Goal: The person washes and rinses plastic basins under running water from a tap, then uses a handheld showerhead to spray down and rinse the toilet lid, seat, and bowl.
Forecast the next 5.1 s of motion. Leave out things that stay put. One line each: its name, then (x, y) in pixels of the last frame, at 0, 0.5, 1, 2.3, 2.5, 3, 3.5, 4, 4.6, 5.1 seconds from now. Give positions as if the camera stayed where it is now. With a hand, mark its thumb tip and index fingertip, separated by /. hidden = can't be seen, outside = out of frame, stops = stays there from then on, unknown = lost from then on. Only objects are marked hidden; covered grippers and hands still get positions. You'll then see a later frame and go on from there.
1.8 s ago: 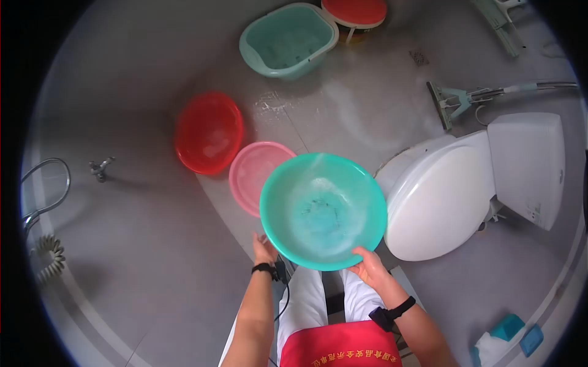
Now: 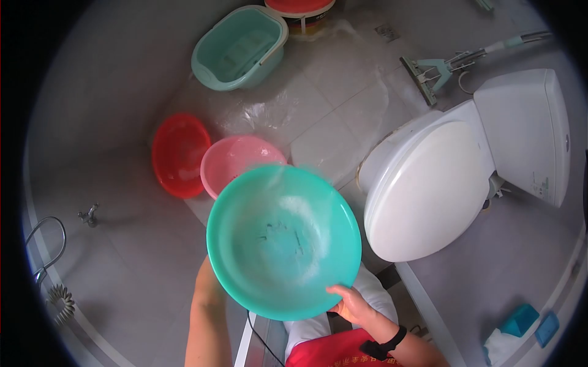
round green plastic basin: (283, 242) (289, 235) (262, 188) (367, 138) (366, 134) (341, 118) (316, 110) (311, 131) (298, 103) (321, 91)
pink plastic basin: (241, 165) (245, 168) hidden (232, 202) (228, 201) (210, 195) (183, 198) (172, 203) (205, 172) (214, 149)
left hand: (240, 232)/(247, 231) (250, 223)/(256, 222) unknown
right hand: (329, 287)/(320, 282) (329, 278)/(322, 274) (307, 235)/(299, 231) (420, 251)/(411, 242) (419, 254)/(404, 251) (389, 195)/(373, 197) (328, 156)/(322, 164) (322, 157)/(325, 163) (308, 134)/(306, 143) (325, 106)/(321, 121)

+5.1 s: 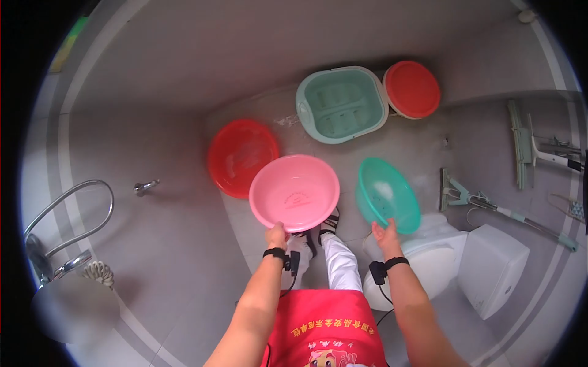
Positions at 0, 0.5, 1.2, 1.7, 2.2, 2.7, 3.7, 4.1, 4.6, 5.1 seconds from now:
round green plastic basin: (388, 195) (359, 143) (340, 107) stops
pink plastic basin: (294, 194) (284, 204) (297, 196) (326, 191) (313, 193) (318, 195) (328, 202) (338, 205) (341, 209) (363, 189)
left hand: (280, 223)/(279, 224) (271, 236)/(271, 236) (271, 224)/(274, 226) (242, 189)/(246, 190) (234, 188)/(242, 184) (239, 184)/(242, 181) (236, 186)/(232, 181) (237, 187)/(234, 180) (241, 194)/(241, 192) (242, 195)/(243, 193)
right hand: (388, 216)/(380, 220) (368, 182)/(367, 179) (323, 219)/(324, 219) (336, 226)/(336, 224) (327, 228)/(327, 225) (329, 236)/(328, 232) (337, 246)/(335, 242) (344, 247)/(343, 243) (348, 250)/(347, 245) (371, 218)/(370, 217)

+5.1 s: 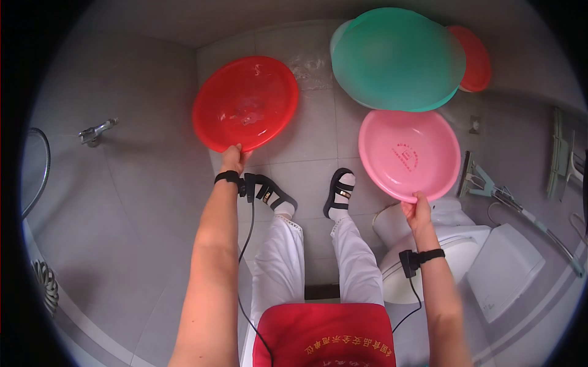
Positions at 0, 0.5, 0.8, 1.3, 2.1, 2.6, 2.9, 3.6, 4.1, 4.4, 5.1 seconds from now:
pink plastic basin: (409, 154) (396, 135) (401, 155) (427, 185) (419, 188) (413, 177) (370, 136) (243, 144) (196, 118) (177, 113) (167, 111)
red plastic basin: (245, 105) (245, 106) (247, 102) (263, 89) (262, 98) (251, 143) (243, 141) (236, 126) (196, 128) (178, 124) (171, 121)
left hand: (239, 143)/(240, 140) (235, 147)/(230, 140) (229, 140)/(220, 131) (256, 124)/(248, 115) (250, 129)/(237, 128) (243, 194)/(247, 191) (247, 197)/(249, 193) (218, 201)/(229, 196) (126, 167)/(112, 169) (81, 140)/(72, 128) (79, 136)/(76, 130)
right hand: (415, 192)/(412, 191) (407, 171)/(404, 171) (413, 201)/(409, 198) (432, 237)/(427, 233) (426, 241)/(422, 237) (425, 240)/(420, 235) (407, 215)/(398, 207) (313, 163)/(321, 137) (247, 111)/(259, 73) (226, 109)/(240, 68) (212, 107)/(229, 65)

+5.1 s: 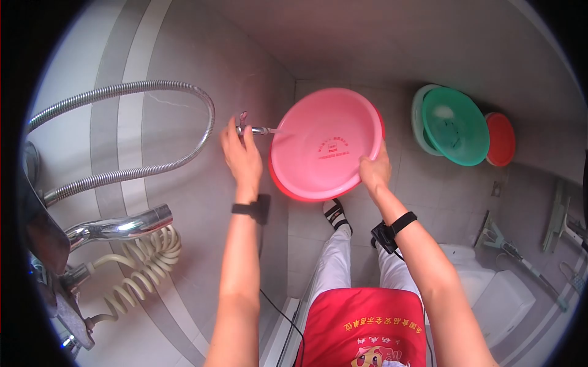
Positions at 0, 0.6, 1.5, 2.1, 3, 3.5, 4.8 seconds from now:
pink plastic basin: (327, 143) (327, 155) (330, 121) (327, 135) (319, 96) (365, 104) (320, 133)
red plastic basin: (325, 150) (321, 151) (328, 116) (320, 143) (325, 140) (307, 131) (313, 137)
left hand: (247, 129)/(238, 120) (305, 196)/(305, 191) (290, 148)/(306, 152) (291, 169)/(305, 170) (313, 170)/(312, 165) (304, 164)/(303, 159) (290, 183)/(292, 173)
right hand: (366, 157)/(379, 133) (372, 177)/(379, 156) (373, 140)/(378, 118) (369, 134)/(372, 115) (372, 131)/(353, 102) (407, 150)/(412, 133) (362, 143)/(360, 139)

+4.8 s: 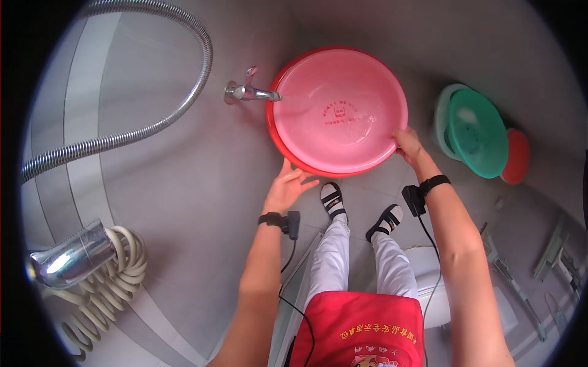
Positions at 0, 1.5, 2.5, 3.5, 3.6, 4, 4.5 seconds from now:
pink plastic basin: (340, 111) (351, 92) (384, 101) (368, 107) (375, 97) (375, 120) (368, 99)
red plastic basin: (334, 114) (342, 99) (385, 94) (370, 103) (378, 91) (375, 116) (388, 82)
chrome tap with lever handle: (246, 90) (269, 97) (239, 94) stops
left hand: (298, 166)/(300, 153) (258, 82)/(256, 71) (365, 142)/(364, 136) (347, 144)/(345, 138) (353, 132)/(352, 126) (356, 154)/(354, 152) (353, 120)/(347, 124)
right hand: (389, 132)/(385, 126) (382, 124)/(383, 118) (417, 137)/(419, 127) (400, 140)/(402, 131) (405, 131)/(407, 121) (407, 148)/(407, 140) (394, 102)/(392, 71)

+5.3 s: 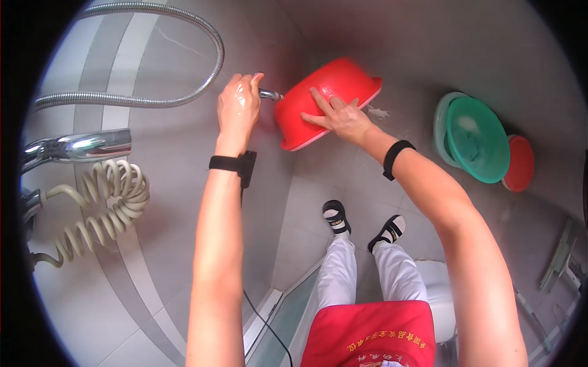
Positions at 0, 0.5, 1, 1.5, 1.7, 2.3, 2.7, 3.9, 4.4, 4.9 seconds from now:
round green plastic basin: (478, 139) (478, 139) (478, 139) (478, 139) (478, 139) (478, 139) (478, 139) (478, 139) (477, 143) (442, 136)
pink plastic basin: (354, 114) (341, 114) (327, 126) (351, 116) (350, 118) (321, 147) (397, 150) (486, 275) (503, 261) (534, 186)
red plastic basin: (326, 101) (321, 104) (305, 122) (319, 115) (318, 116) (334, 113) (417, 126) (480, 257) (492, 240) (531, 171)
left hand: (261, 75)/(253, 85) (254, 68)/(249, 86) (255, 68)/(249, 85) (259, 80)/(255, 83) (258, 79)/(256, 80) (252, 96)/(259, 90) (254, 93)/(262, 81) (443, 173)/(427, 169) (462, 151)/(458, 155) (412, 152)/(409, 150)
right hand: (333, 116)/(305, 111) (307, 132)/(292, 130) (295, 150)/(279, 147) (320, 135)/(293, 131) (318, 134)/(291, 130) (336, 129)/(306, 119) (426, 157)/(416, 122) (472, 305)/(469, 301) (488, 292)/(485, 288) (524, 217)/(517, 212)

